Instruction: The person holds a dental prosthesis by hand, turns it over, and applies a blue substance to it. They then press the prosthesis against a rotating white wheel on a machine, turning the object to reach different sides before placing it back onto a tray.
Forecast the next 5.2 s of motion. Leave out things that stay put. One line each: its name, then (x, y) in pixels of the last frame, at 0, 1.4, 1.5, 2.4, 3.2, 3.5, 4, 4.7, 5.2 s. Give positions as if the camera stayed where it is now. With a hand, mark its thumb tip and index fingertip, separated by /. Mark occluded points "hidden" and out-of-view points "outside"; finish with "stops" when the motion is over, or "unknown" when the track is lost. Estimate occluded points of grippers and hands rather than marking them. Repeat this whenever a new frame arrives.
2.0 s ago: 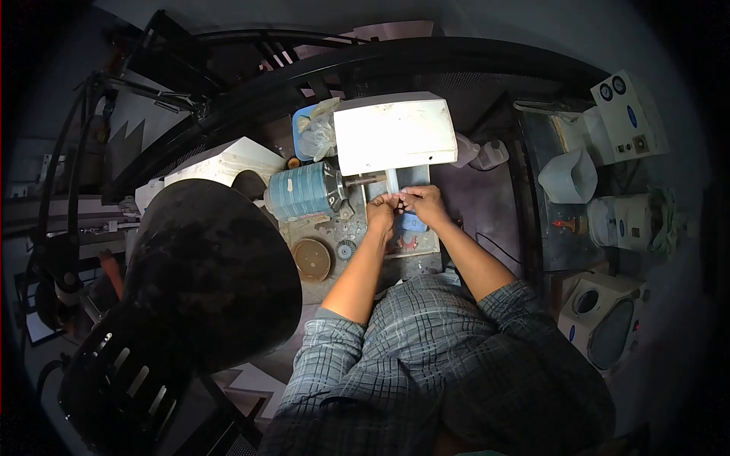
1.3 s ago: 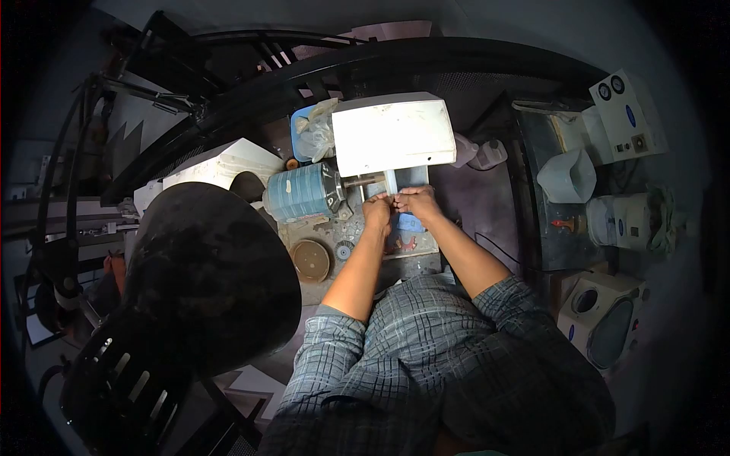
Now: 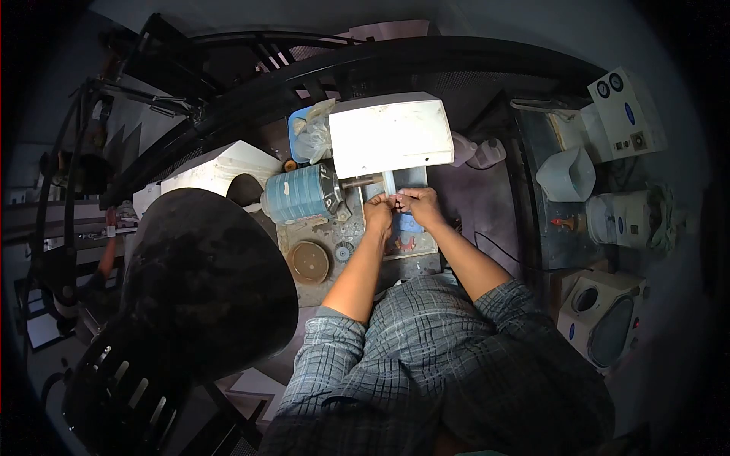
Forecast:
small pink dental prosthesis: (392, 198) (390, 198) (391, 200) (390, 197) (390, 199) (390, 198) (391, 199) (368, 245) (344, 278)
left hand: (394, 191)/(397, 193) (390, 195)/(393, 193) (391, 194)/(394, 194) (385, 191)/(387, 189) (387, 192)/(386, 190) (389, 191)/(390, 190) (388, 194)/(389, 189) (366, 240)/(364, 234) (344, 278)/(343, 266)
right hand: (397, 192)/(395, 191) (393, 193)/(391, 195) (394, 194)/(392, 195) (389, 191)/(390, 195) (392, 196)/(391, 195) (390, 195)/(391, 196) (390, 194)/(391, 196) (381, 243)/(379, 235) (352, 283)/(352, 280)

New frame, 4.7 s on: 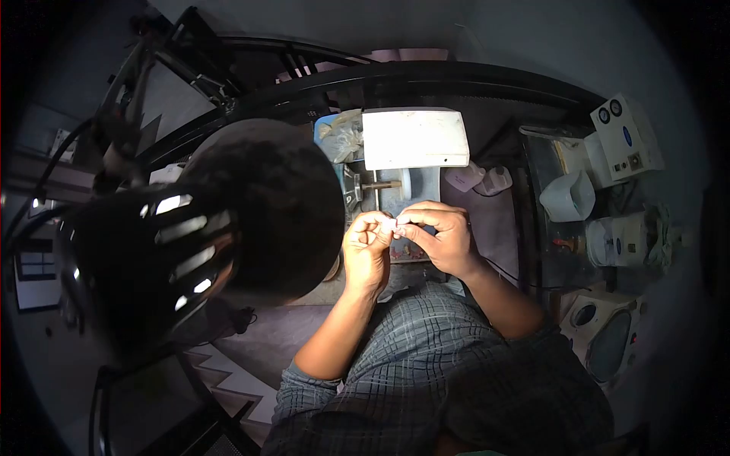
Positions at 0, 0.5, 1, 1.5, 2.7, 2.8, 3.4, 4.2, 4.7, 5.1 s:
small pink dental prosthesis: (390, 226) (365, 254) (375, 263) (374, 268) hidden hidden hidden hidden hidden hidden
left hand: (389, 222)/(387, 217) (364, 255)/(364, 245) (370, 271)/(366, 264) (371, 271)/(370, 264) (392, 215)/(392, 214) (392, 211)/(391, 207) (380, 227)/(375, 224) (398, 200)/(399, 198) (390, 210)/(391, 208) (392, 205)/(392, 201)
right hand: (403, 224)/(402, 216) (374, 256)/(374, 253) (376, 262)/(373, 258) (380, 267)/(377, 262) (407, 206)/(404, 205) (413, 201)/(410, 200) (410, 213)/(409, 218) (405, 202)/(402, 203) (413, 198)/(410, 198) (408, 198)/(406, 197)

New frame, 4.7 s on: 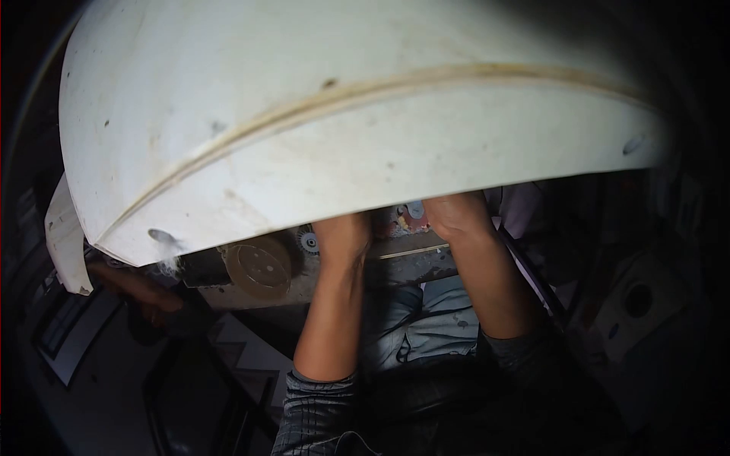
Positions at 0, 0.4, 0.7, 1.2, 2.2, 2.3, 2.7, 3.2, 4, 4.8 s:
left hand: (358, 162)/(360, 154) (357, 158)/(356, 149) (365, 160)/(363, 153) (372, 153)/(378, 147) (364, 161)/(366, 153) (371, 159)/(375, 152) (377, 157)/(383, 151) (365, 155)/(373, 148) (354, 153)/(359, 147) (358, 153)/(361, 143)
right hand: (403, 149)/(396, 143) (391, 150)/(386, 140) (393, 150)/(386, 141) (398, 147)/(390, 149) (395, 151)/(392, 143) (395, 150)/(393, 145) (399, 150)/(394, 149) (400, 154)/(386, 151) (389, 151)/(378, 150) (388, 156)/(381, 151)

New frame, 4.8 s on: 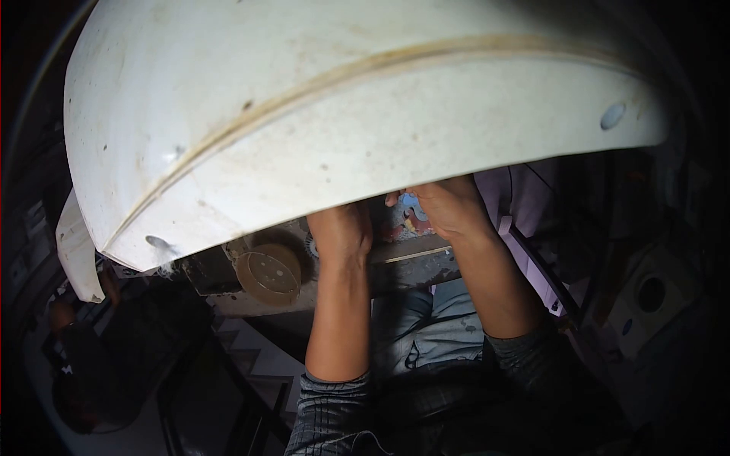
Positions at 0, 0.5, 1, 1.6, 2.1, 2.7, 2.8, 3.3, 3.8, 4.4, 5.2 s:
left hand: (356, 159)/(359, 149) (361, 169)/(363, 162) (360, 163)/(363, 160) (359, 163)/(365, 157) (362, 163)/(360, 159) (369, 163)/(374, 159) (363, 159)/(366, 156) (361, 183)/(361, 176) (373, 198)/(367, 190) (363, 174)/(368, 163) (373, 167)/(380, 156)
right hand: (385, 160)/(378, 156) (394, 152)/(393, 144) (398, 145)/(392, 148) (403, 149)/(397, 151) (395, 150)/(393, 144) (392, 156)/(390, 150) (394, 150)/(390, 144) (380, 170)/(376, 166) (391, 200)/(391, 187) (399, 179)/(395, 158) (402, 170)/(400, 151)

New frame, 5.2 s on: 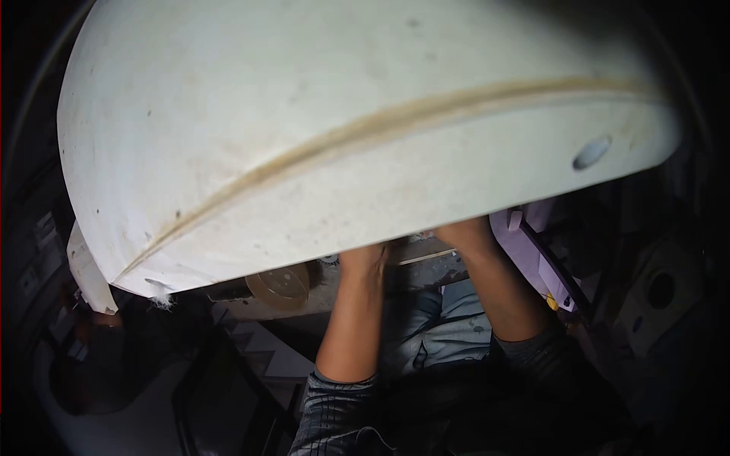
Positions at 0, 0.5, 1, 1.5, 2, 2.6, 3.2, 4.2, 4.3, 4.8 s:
small pink dental prosthesis: hidden hidden hidden hidden (387, 167) hidden hidden (372, 165) (371, 166) (378, 165)
left hand: (371, 173)/(377, 162) (362, 165)/(367, 153) (367, 159)/(368, 143) (376, 163)/(376, 149) (376, 164)/(381, 158) (354, 166)/(357, 158) (365, 159)/(366, 146) (359, 154)/(366, 143) (358, 153)/(364, 143) (367, 166)/(374, 159)
right hand: (399, 176)/(396, 157) (390, 167)/(389, 146) (398, 160)/(393, 142) (402, 164)/(392, 146) (399, 160)/(389, 149) (383, 173)/(374, 159) (394, 166)/(392, 152) (380, 161)/(376, 153) (377, 160)/(374, 152) (389, 171)/(385, 157)

